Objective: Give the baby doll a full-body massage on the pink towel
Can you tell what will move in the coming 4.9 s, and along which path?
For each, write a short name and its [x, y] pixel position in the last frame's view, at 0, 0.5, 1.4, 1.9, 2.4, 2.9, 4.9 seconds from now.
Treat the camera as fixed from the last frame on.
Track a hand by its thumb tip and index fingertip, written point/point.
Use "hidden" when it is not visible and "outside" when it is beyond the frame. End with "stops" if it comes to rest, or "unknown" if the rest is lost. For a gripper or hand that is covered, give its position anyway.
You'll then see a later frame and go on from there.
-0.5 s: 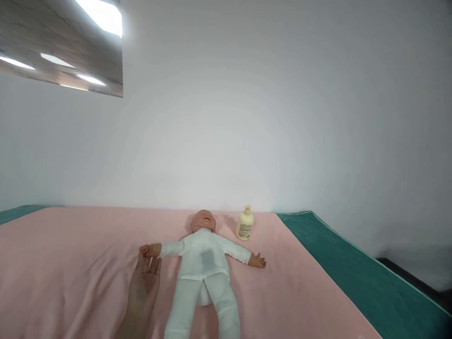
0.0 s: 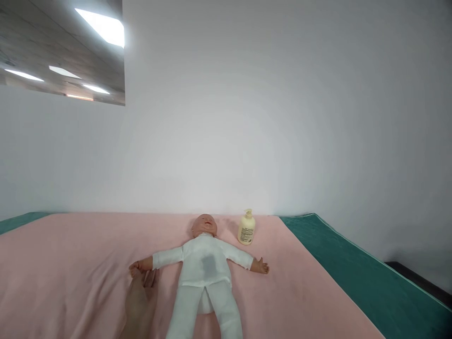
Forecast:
baby doll in white outfit: [206, 268] [207, 263] [207, 255] [206, 262] [205, 264] [208, 258] [206, 260]
right hand: [190, 217]/[188, 212] [202, 219]/[200, 210] [238, 303]/[232, 278] outside outside [237, 331]/[232, 296] outside/[224, 324]

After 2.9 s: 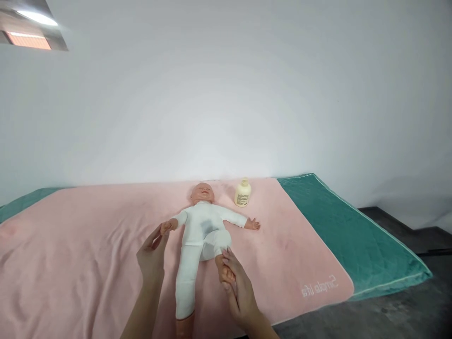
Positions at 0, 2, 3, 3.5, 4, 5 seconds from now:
left hand: [168, 230]/[162, 226] [150, 236]/[146, 233] [164, 240]/[161, 232] [146, 250]/[148, 251] [153, 242]/[146, 241] [180, 246]/[178, 236]
right hand: [227, 282]/[224, 258] [225, 283]/[220, 271] [214, 239]/[215, 223] unknown

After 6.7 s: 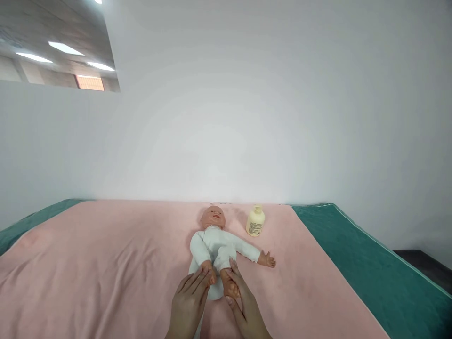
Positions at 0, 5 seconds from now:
right hand: [229, 293]/[228, 269] [197, 238]/[207, 226]

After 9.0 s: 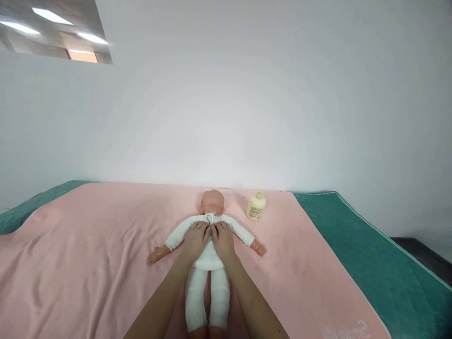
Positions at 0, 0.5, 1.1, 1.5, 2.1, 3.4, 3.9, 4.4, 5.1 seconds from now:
left hand: [210, 228]/[212, 228] [209, 228]/[213, 221] [209, 230]/[212, 219] [209, 229]/[212, 222] [208, 230]/[212, 219] [200, 261]/[209, 263] [201, 264]/[208, 256] [202, 270]/[206, 252] [203, 267]/[206, 249]
right hand: [214, 226]/[210, 229] [214, 228]/[211, 222] [214, 229]/[212, 220] [214, 228]/[210, 222] [214, 229]/[211, 219] [219, 262]/[212, 265] [218, 263]/[211, 257] [218, 265]/[212, 256] [218, 265]/[213, 252]

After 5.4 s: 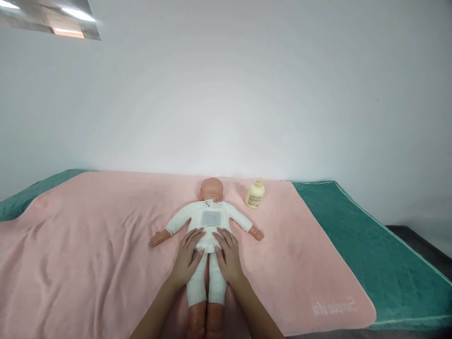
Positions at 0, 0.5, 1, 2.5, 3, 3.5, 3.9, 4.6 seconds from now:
left hand: [203, 248]/[206, 232] [197, 235]/[203, 228] [209, 212]/[211, 213] [207, 214]/[209, 206] [207, 217]/[210, 208] [198, 250]/[207, 244] [200, 247]/[207, 246] [200, 245]/[207, 240]
right hand: [217, 245]/[213, 233] [221, 234]/[215, 230] [214, 211]/[211, 214] [213, 215]/[211, 207] [214, 216]/[213, 207] [218, 255]/[209, 249] [215, 248]/[206, 247] [217, 246]/[210, 241]

